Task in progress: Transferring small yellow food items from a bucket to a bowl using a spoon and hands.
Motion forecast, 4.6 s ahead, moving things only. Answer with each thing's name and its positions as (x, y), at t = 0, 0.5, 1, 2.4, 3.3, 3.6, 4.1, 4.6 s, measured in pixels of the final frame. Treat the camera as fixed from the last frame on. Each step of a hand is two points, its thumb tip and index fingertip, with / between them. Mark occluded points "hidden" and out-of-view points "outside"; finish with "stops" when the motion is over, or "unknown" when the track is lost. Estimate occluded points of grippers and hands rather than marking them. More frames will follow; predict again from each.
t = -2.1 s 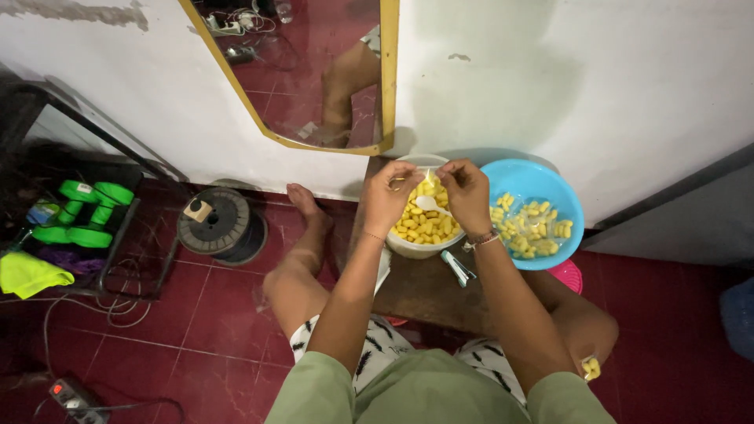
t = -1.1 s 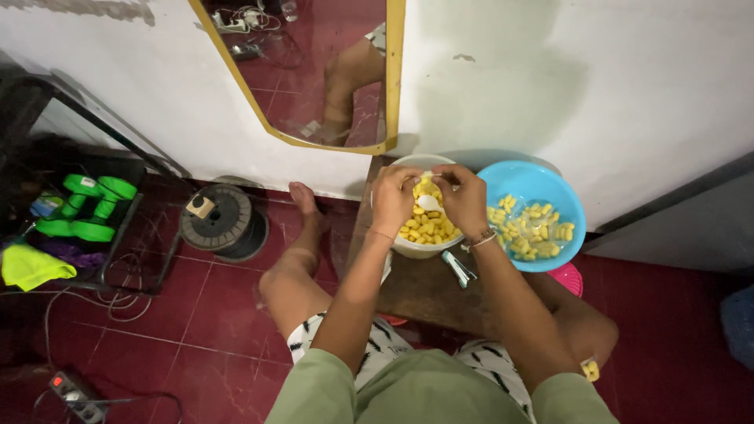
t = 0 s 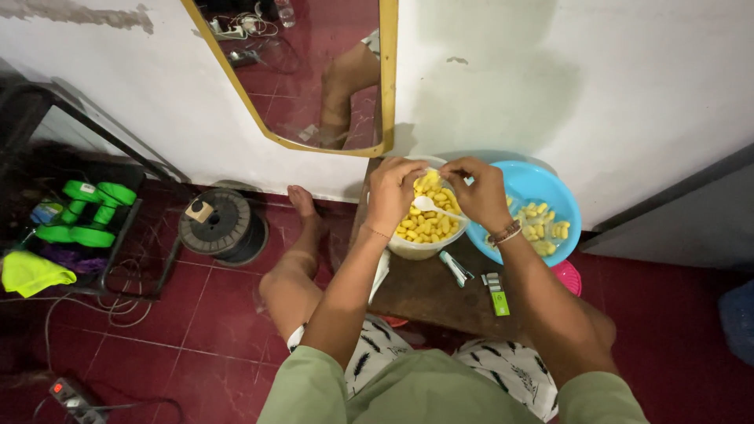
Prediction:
light blue stapler: (455, 267) (455, 267) (455, 267) (475, 268) (447, 167) (444, 168) (448, 167) (441, 172)
left hand: (423, 169)/(428, 166) (424, 171)/(427, 172) (427, 175)/(426, 171) (417, 184)/(418, 182) (418, 184)/(417, 185) (420, 184)/(419, 184) (423, 188)/(423, 187) (424, 189)/(427, 179)
right hand: (442, 175)/(442, 171) (448, 172)/(446, 166) (444, 171)/(440, 163) (471, 263)/(464, 269) (459, 147)/(437, 169) (463, 151)/(438, 170) (469, 148)/(445, 173) (465, 151)/(439, 169)

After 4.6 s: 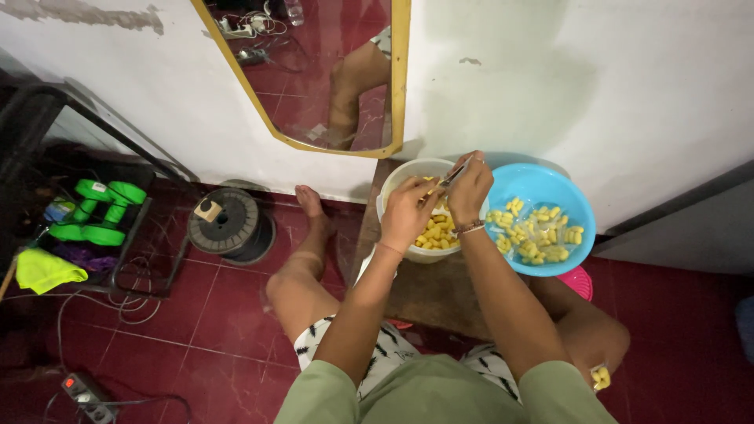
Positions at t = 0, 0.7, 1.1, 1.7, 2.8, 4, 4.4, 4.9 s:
light blue stapler: (455, 174) (460, 171) (460, 171) (458, 173) (472, 164) (458, 174) (477, 161) (578, 205)
left hand: (437, 192)/(441, 182) (441, 197)/(441, 185) (438, 193)/(441, 184) (439, 194)/(442, 189) (289, 210)/(313, 196) (442, 208)/(434, 175) (434, 186)/(428, 166) (375, 192)/(385, 184)
right hand: (480, 153)/(453, 171) (487, 150)/(456, 169) (488, 149)/(459, 166) (482, 151)/(454, 173) (470, 153)/(454, 182) (479, 148)/(454, 172) (459, 165)/(461, 161) (556, 196)/(564, 199)

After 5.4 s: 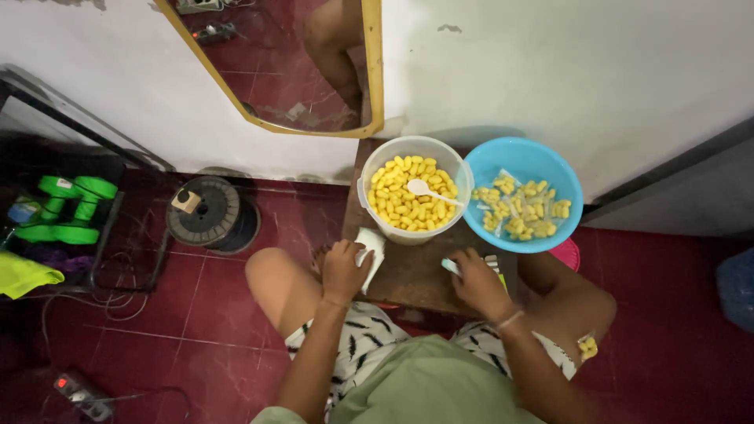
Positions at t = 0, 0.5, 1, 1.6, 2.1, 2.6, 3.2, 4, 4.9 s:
small clear plastic bag: hidden hidden hidden hidden hidden hidden (369, 262) (378, 271) (403, 244)
left hand: (372, 251)/(363, 249) (374, 248)/(368, 247) (357, 237)/(354, 235) (364, 240)/(361, 235) (368, 243)/(367, 238) (370, 241)/(368, 237) (378, 256)/(375, 250) (382, 262)/(378, 256) (405, 246)/(401, 236)
right hand: (454, 277)/(451, 260) (445, 277)/(445, 259) (437, 279)/(437, 259) (430, 288)/(429, 271) (451, 282)/(450, 266) (579, 288)/(592, 280) (441, 305)/(437, 294) (426, 312)/(420, 300) (407, 254)/(406, 247)

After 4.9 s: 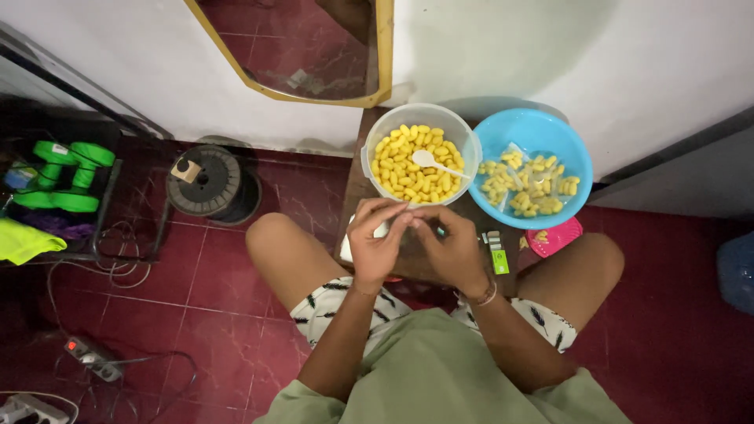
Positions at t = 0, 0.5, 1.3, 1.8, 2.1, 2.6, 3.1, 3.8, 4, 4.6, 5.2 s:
white plastic spoon: (430, 161) (430, 161) (430, 161) (430, 161) (428, 160) (424, 155) (419, 164) (420, 173) (419, 174) (468, 124) (437, 119)
small clear plastic bag: (409, 212) (420, 192) (411, 207) (412, 198) (398, 155) (406, 145) (406, 144) (406, 140) (405, 139) (410, 141) (414, 145)
left hand: (411, 214)/(408, 204) (407, 196)/(406, 190) (412, 199)/(408, 189) (406, 191)/(403, 188) (400, 153)/(394, 149) (409, 136)/(406, 130) (413, 139)/(406, 133) (413, 139)/(405, 133) (413, 140)/(405, 133) (413, 142)/(407, 136) (414, 143)/(410, 137)
right hand: (413, 222)/(412, 215) (441, 193)/(440, 186) (416, 208)/(412, 195) (426, 194)/(420, 186) (439, 172)/(434, 158) (438, 144)/(435, 148) (440, 157)/(430, 154) (436, 162)/(431, 161) (434, 162)/(429, 161) (505, 110)/(490, 112) (469, 101)/(458, 108)

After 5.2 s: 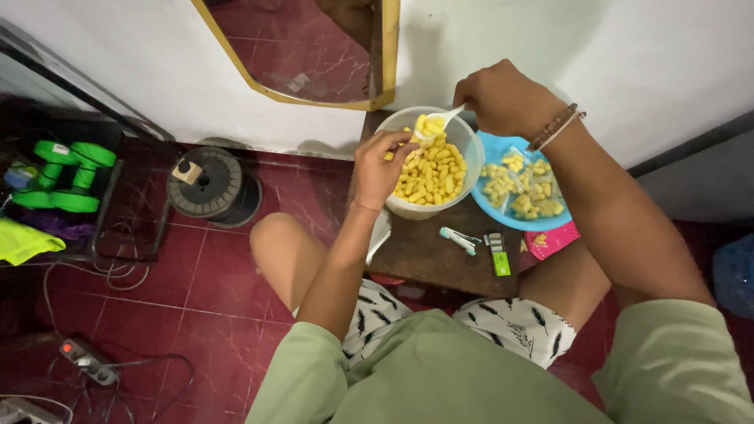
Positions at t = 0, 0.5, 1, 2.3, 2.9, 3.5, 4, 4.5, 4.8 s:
white plastic spoon: (438, 121) (431, 126) (431, 106) (427, 166) (425, 166) (417, 167) (466, 140) (434, 120) (434, 98)
right hand: (469, 104)/(459, 110) (468, 120)/(446, 113) (463, 99)/(463, 102) (442, 146)/(437, 151) (455, 153)/(445, 151) (446, 156)/(435, 154) (495, 124)/(489, 125) (462, 115)/(456, 112) (471, 96)/(469, 98)

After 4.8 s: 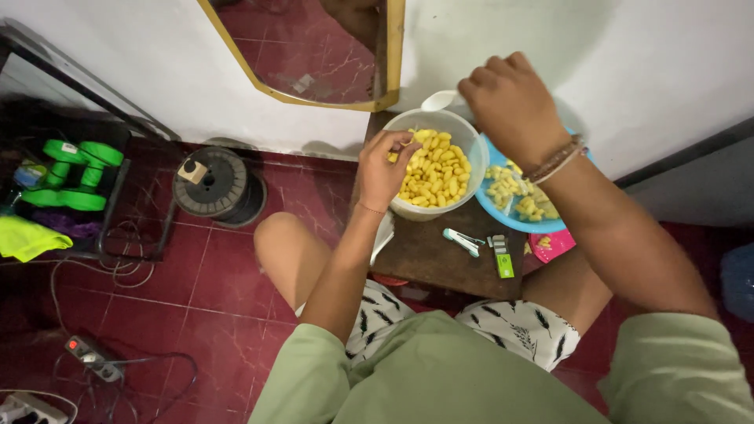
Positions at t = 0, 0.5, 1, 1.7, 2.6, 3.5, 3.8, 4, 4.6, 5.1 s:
white plastic spoon: (442, 100) (440, 166) (432, 167) stops
left hand: (418, 144)/(411, 141) (422, 146)/(407, 144) (424, 138)/(416, 115) (417, 140)/(416, 119) (419, 139)/(407, 120) (415, 132)/(412, 129) (417, 132)/(419, 121) (416, 132)/(421, 125) (419, 137)/(416, 127) (413, 136)/(418, 139)
right hand: (479, 98)/(476, 100) (456, 166)/(459, 162) (430, 143)/(431, 133) (435, 139)/(437, 126) (442, 139)/(441, 139) (436, 134)/(438, 125) (433, 138)/(436, 121) (434, 137)/(436, 121) (438, 134)/(442, 125) (443, 134)/(437, 129)

